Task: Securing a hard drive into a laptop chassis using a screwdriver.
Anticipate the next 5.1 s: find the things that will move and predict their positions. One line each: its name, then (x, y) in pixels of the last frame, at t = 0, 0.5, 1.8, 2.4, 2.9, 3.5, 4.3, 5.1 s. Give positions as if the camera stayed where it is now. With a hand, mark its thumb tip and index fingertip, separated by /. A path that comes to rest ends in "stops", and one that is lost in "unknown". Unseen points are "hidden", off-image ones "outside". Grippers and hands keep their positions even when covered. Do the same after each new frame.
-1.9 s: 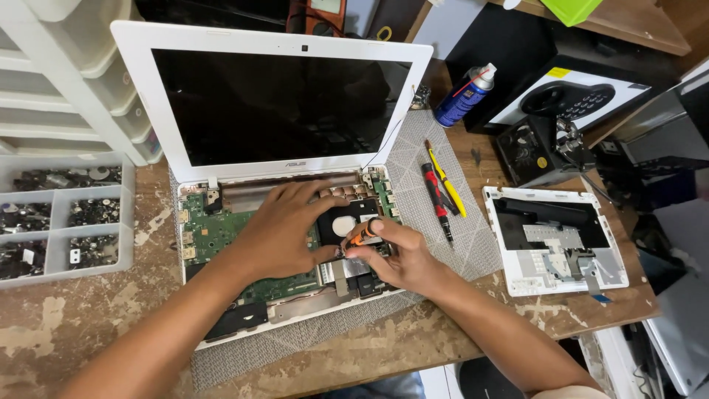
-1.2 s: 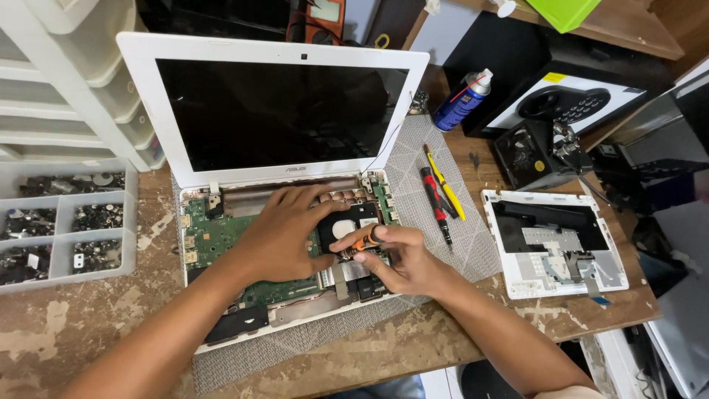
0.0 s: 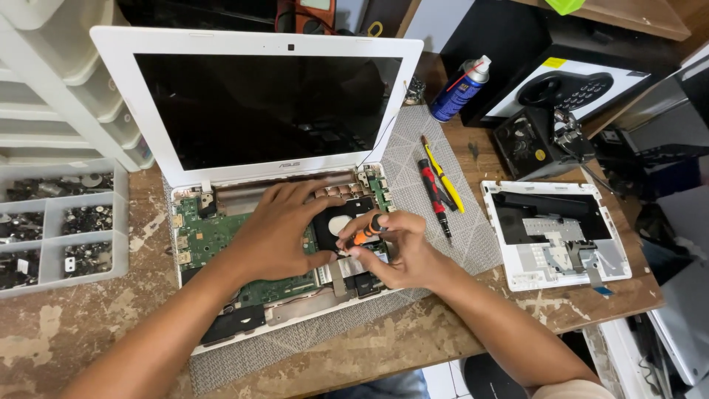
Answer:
right hand: (353, 251)/(378, 224) (349, 253)/(370, 227) (359, 251)/(375, 229) (347, 257)/(365, 234) (343, 255)/(369, 234) (344, 256)/(367, 229) (341, 265)/(362, 238) (341, 267)/(374, 229)

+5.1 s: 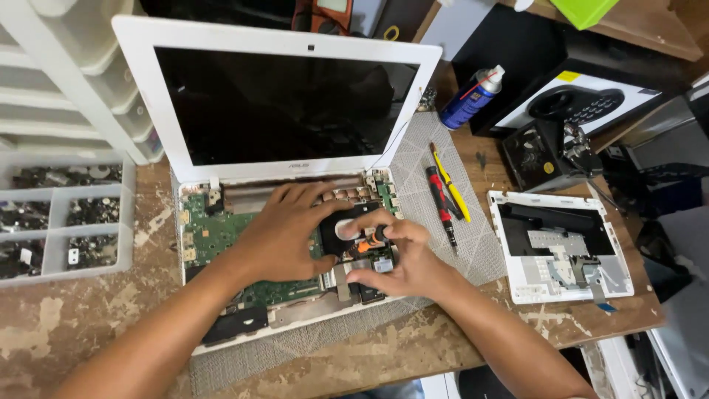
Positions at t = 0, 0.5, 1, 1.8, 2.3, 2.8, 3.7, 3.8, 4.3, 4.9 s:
white ASUS laptop: (297, 175) (297, 175) (297, 175) (284, 162) stops
orange and black screwdriver: (368, 244) (369, 244) (369, 241) (363, 218) (360, 218) stops
left hand: (335, 263)/(354, 208) (335, 264)/(351, 209) (333, 268)/(350, 214) (332, 242)/(333, 185) stops
right hand: (347, 272)/(384, 236) (360, 263)/(385, 236) (362, 258)/(386, 231) (367, 233)/(386, 213) (355, 233)/(379, 212) (347, 231)/(384, 204) (353, 233)/(377, 208) (346, 230)/(381, 210) (350, 229)/(374, 207) (350, 230)/(376, 201)

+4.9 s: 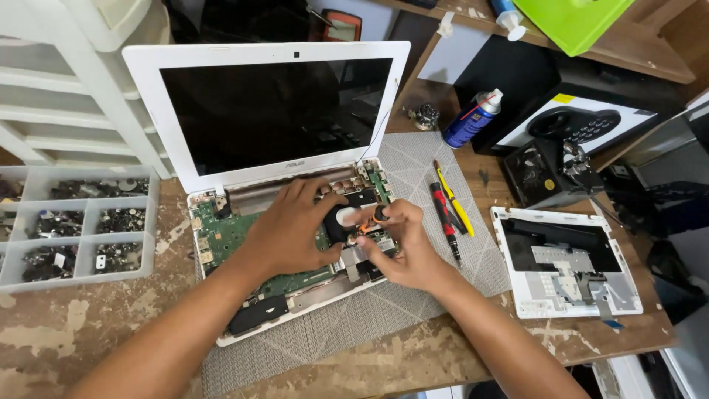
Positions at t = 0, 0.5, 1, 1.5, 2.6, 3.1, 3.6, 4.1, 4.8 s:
orange and black screwdriver: (367, 225) (365, 230) (365, 232) (371, 223) (417, 188) (406, 189) stops
red and black screwdriver: (445, 222) (445, 222) (445, 222) (445, 222) hidden (442, 207) (458, 185) (392, 203) (384, 214)
left hand: (338, 251)/(342, 203) (340, 254)/(343, 205) (336, 254)/(342, 204) (338, 252)/(342, 205) (336, 252)/(339, 206) (339, 250)/(341, 206) (340, 253)/(343, 206) (340, 249)/(341, 206) (334, 232)/(343, 197)
right hand: (356, 241)/(381, 214) (349, 249)/(379, 222) (353, 245)/(377, 224) (357, 239)/(387, 215) (412, 203)/(416, 182) (433, 207)/(441, 204) (475, 187)/(449, 183) (405, 176)/(394, 216) (393, 188)/(389, 228)

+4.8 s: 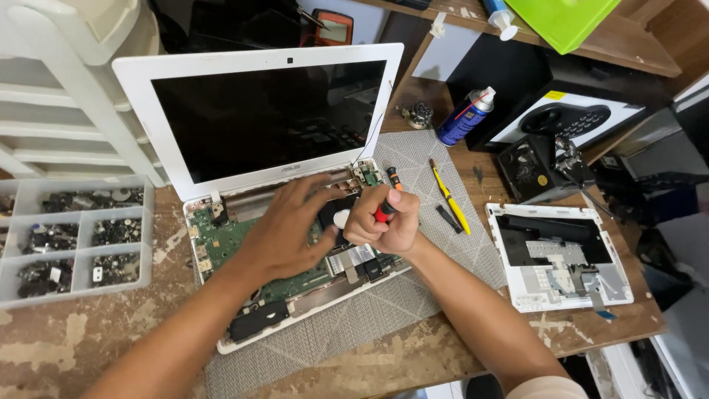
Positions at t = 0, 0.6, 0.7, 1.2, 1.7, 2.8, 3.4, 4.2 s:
left hand: (333, 233)/(340, 198) (449, 204)/(454, 194) (448, 199)/(452, 193) (418, 202)/(419, 191) (462, 207)/(453, 182) (465, 207)/(435, 214) (443, 209)/(425, 209) (412, 189)/(421, 171)
right hand: (391, 189)/(388, 228) (383, 196)/(380, 223) (389, 202)/(386, 226) (395, 222)/(393, 234) (379, 230)/(379, 238) (370, 231)/(368, 228) (340, 221)/(339, 197) (335, 227)/(346, 236)

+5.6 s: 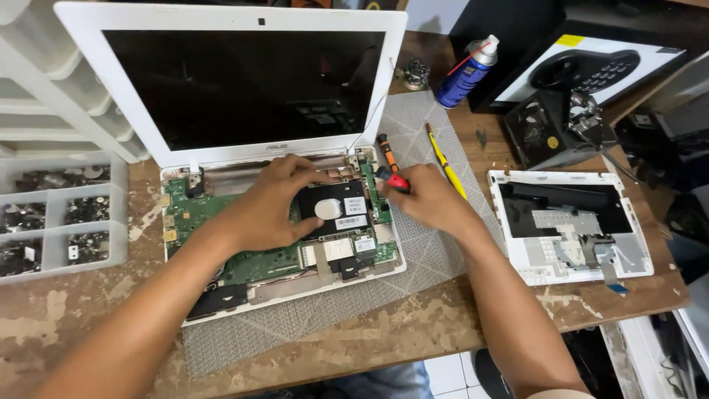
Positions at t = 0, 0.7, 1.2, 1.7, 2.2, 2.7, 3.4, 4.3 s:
orange and black screwdriver: (389, 157) (389, 157) (389, 157) (389, 157) (399, 164) (388, 172) (384, 184) (386, 186)
red and black screwdriver: (400, 184) (404, 171) (458, 153) (441, 158) (415, 161) stops
left hand: (316, 224)/(329, 186) (321, 236)/(332, 191) (319, 235)/(330, 198) (322, 233)/(328, 201) (325, 234)/(328, 201) (340, 232)/(341, 203) (336, 220)/(337, 212) (336, 219)/(340, 210)
right hand: (389, 197)/(404, 206) (381, 183)/(378, 172) (409, 165)/(415, 147) (413, 176)/(416, 149) (393, 183)/(398, 173) (370, 193)/(374, 176) (370, 193)/(377, 186) (373, 186)/(384, 199)

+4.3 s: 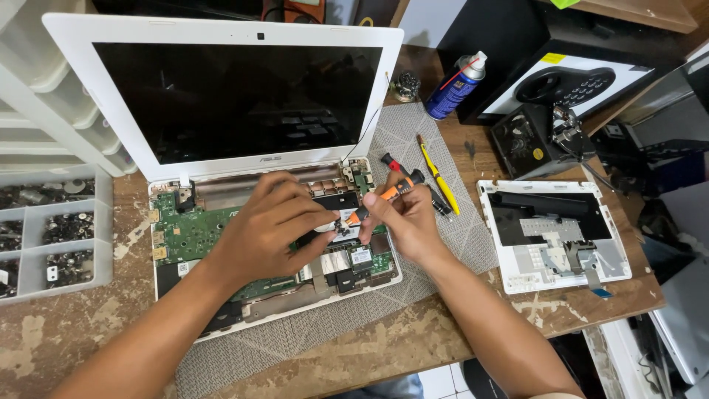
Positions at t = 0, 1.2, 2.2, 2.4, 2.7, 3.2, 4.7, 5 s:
orange and black screwdriver: (383, 198) (379, 199) (385, 198) (396, 193) (397, 195) (394, 198) (324, 155) (321, 158)
left hand: (333, 232)/(338, 223) (334, 230)/(335, 228) (328, 215)/(329, 215) (325, 212)/(321, 214) (324, 209)/(329, 209) (318, 206)/(330, 206) (286, 201)/(291, 198) (286, 201)/(290, 198)
right hand: (369, 198)/(380, 210) (373, 190)/(384, 211) (371, 194)/(379, 212) (379, 188)/(387, 208) (372, 190)/(381, 209) (369, 194)/(381, 211) (325, 176)/(352, 126) (322, 181)/(345, 130)

